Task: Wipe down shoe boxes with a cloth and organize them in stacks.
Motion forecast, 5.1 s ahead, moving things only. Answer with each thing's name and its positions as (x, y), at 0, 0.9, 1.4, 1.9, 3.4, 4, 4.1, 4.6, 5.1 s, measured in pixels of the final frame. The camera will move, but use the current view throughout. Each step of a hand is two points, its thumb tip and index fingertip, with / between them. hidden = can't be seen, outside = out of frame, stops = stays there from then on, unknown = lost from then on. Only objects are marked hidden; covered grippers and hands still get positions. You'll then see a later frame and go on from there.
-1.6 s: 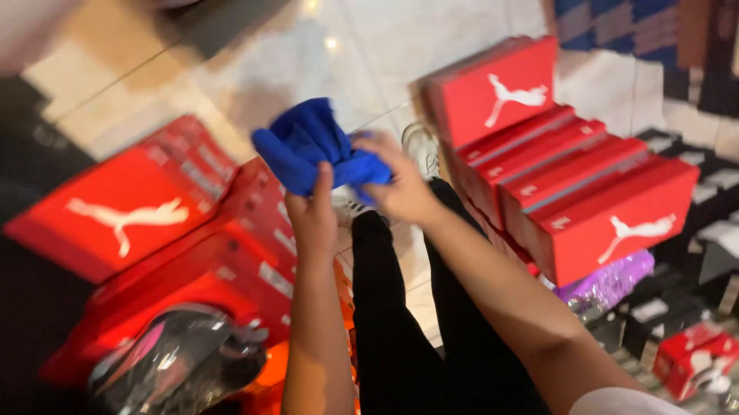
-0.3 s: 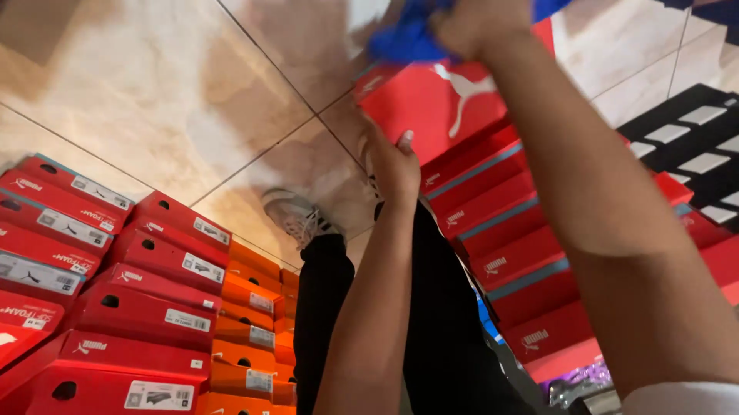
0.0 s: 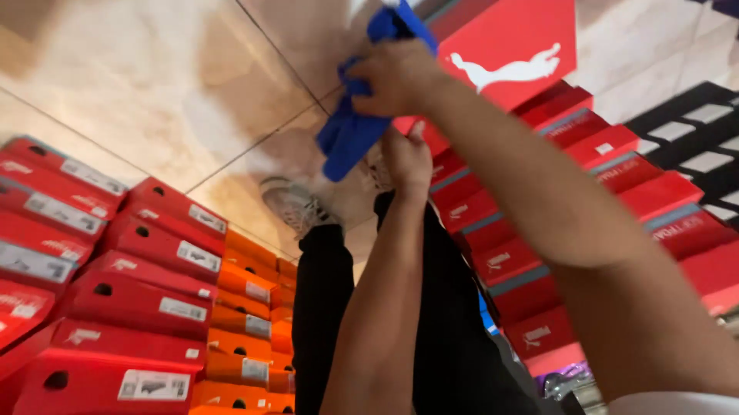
blue cloth: (356, 121) (532, 49) (465, 141) (470, 79) (461, 137) (472, 129) (526, 118) (543, 94) (515, 111)
red Puma shoe box: (491, 63) (456, 91) (467, 88) (483, 85) (458, 110) (456, 120) (457, 117) (455, 94) (386, 107)
left hand: (414, 129)/(398, 125) (421, 126)/(377, 117) (419, 127)/(382, 113) (409, 123)/(412, 121) (440, 214)/(428, 230) (430, 219)/(427, 214) (430, 213)/(422, 191) (397, 108)/(383, 100) (312, 139)/(289, 106)
right hand: (358, 102)/(361, 78) (581, 15)/(579, 33) (480, 134)/(468, 123) (404, 108)/(421, 60) (513, 151)/(507, 146) (544, 132)/(528, 136) (579, 118)/(571, 123) (521, 77)/(529, 44) (492, 79)/(479, 43)

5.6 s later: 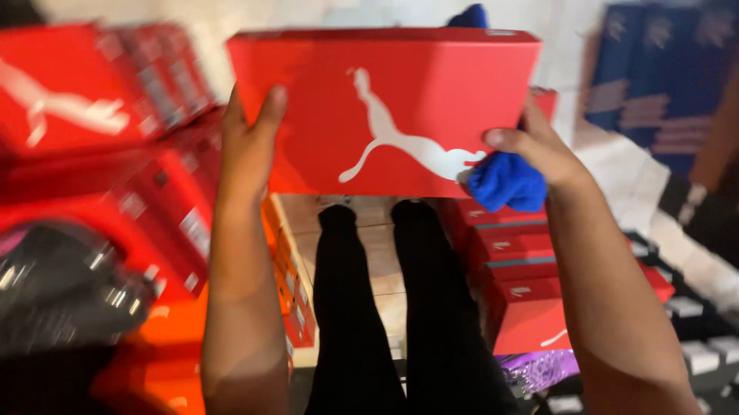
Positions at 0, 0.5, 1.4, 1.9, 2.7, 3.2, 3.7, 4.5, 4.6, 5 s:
blue cloth: (506, 181) (326, 188) (55, 127) (55, 125) (461, 121) (477, 109) (476, 24) (504, 40) (517, 19) outside
red Puma shoe box: (383, 115) (283, 76) (117, 73) (101, 77) (6, 81) stops
red Puma shoe box: hidden (514, 123) (514, 123) (514, 123) (514, 123) (494, 84) (506, 30) (497, 30) (492, 35) (506, 44)
left hand: (280, 96)/(266, 77) outside outside outside (434, 108)/(427, 96) (454, 102)/(441, 88) (430, 28)/(439, 18) (452, 13)/(446, 5) (452, 13)/(445, 8) (438, 35)/(434, 20)
right hand: (487, 153)/(486, 84) (293, 134)/(277, 78) outside/(16, 48) outside/(28, 66) (483, 122)/(492, 107) (510, 90)/(549, 101) (474, 32)/(497, 5) (506, 44)/(513, 27) (535, 23)/(548, 6) outside

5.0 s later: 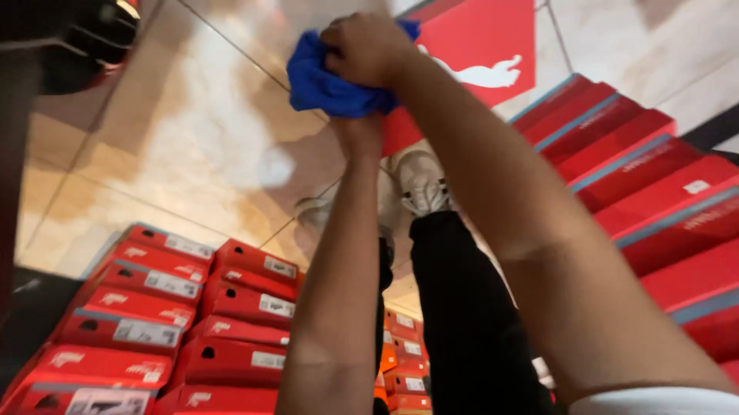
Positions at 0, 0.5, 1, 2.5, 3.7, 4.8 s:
blue cloth: (329, 83) (391, 91) (507, 38) (332, 130) (508, 144) (343, 201)
red Puma shoe box: (450, 63) (455, 71) (428, 83) (420, 101) (409, 130) (409, 131)
left hand: (363, 113)/(347, 98) (360, 106)/(329, 70) (353, 101)/(330, 69) (323, 119)/(321, 105) (508, 173)/(516, 152) (340, 164)/(320, 140)
right hand: (339, 61)/(344, 50) (391, 117)/(380, 91) (540, 7)/outside (435, 75)/(507, 21) (537, 167)/(522, 129) (471, 97)/(476, 85)

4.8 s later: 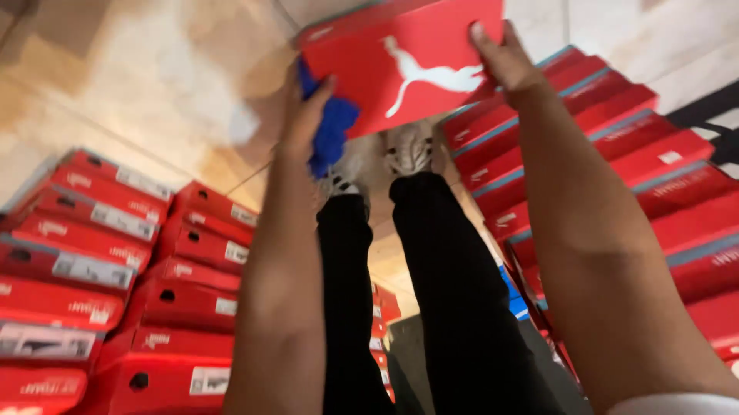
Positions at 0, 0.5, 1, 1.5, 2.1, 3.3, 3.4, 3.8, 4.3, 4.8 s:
blue cloth: (329, 124) (269, 375) outside outside outside outside outside outside outside outside
red Puma shoe box: (404, 67) (373, 192) (242, 385) outside outside outside stops
left hand: (331, 81)/(312, 53) (254, 334)/(241, 289) outside outside outside outside outside outside outside outside
right hand: (475, 27)/(479, 21) (459, 225)/(478, 132) outside/(275, 407) outside outside outside outside outside outside outside

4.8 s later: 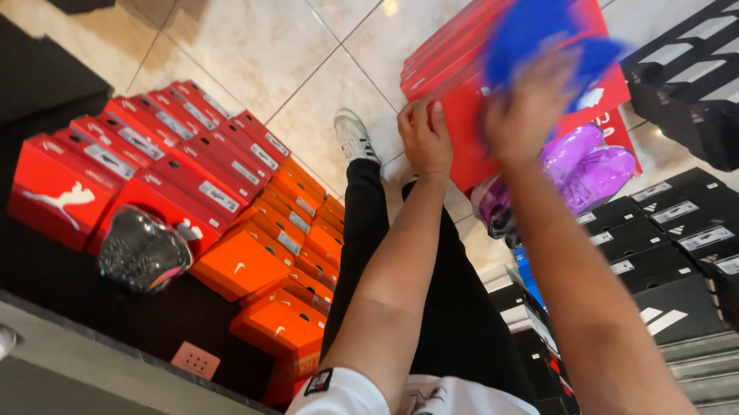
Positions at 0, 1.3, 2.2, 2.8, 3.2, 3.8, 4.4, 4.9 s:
blue cloth: (543, 52) (431, 97) (605, 79) (635, 102) (519, 169) (409, 167) (598, 156) (557, 159)
red Puma shoe box: (520, 98) (522, 102) (518, 114) (530, 101) (523, 106) (524, 124) (501, 137) (504, 128)
left hand: (437, 107)/(429, 97) (417, 125)/(380, 104) (452, 109)/(429, 111) (503, 112)/(472, 83) (501, 109)/(469, 83) (495, 119)/(472, 87) (522, 255)/(539, 235) (523, 251)/(524, 244)
right hand: (500, 95)/(529, 54) (412, 108)/(427, 102) (628, 66)/(633, 58) (652, 100)/(662, 101) (516, 185)/(520, 179) (491, 240)/(473, 222) (593, 207)/(599, 181) (562, 174)/(563, 157)

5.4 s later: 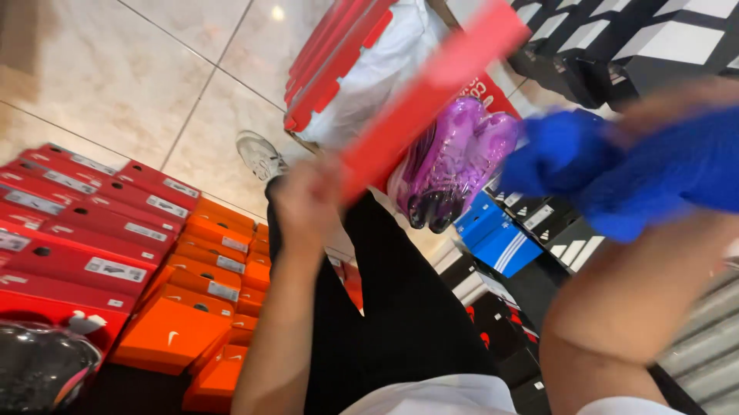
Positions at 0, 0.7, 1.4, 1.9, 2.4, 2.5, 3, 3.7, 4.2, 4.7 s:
blue cloth: (612, 167) (366, 73) (137, 178) outside outside outside outside outside outside (5, 231)
red Puma shoe box: (387, 92) (331, 113) (37, 259) outside outside outside outside outside outside outside
left hand: (348, 174)/(342, 156) (259, 151)/(239, 143) outside outside outside outside outside outside outside outside
right hand: (611, 163)/(612, 142) (374, 48)/(373, 29) (124, 172)/(147, 137) outside outside outside outside outside outside outside

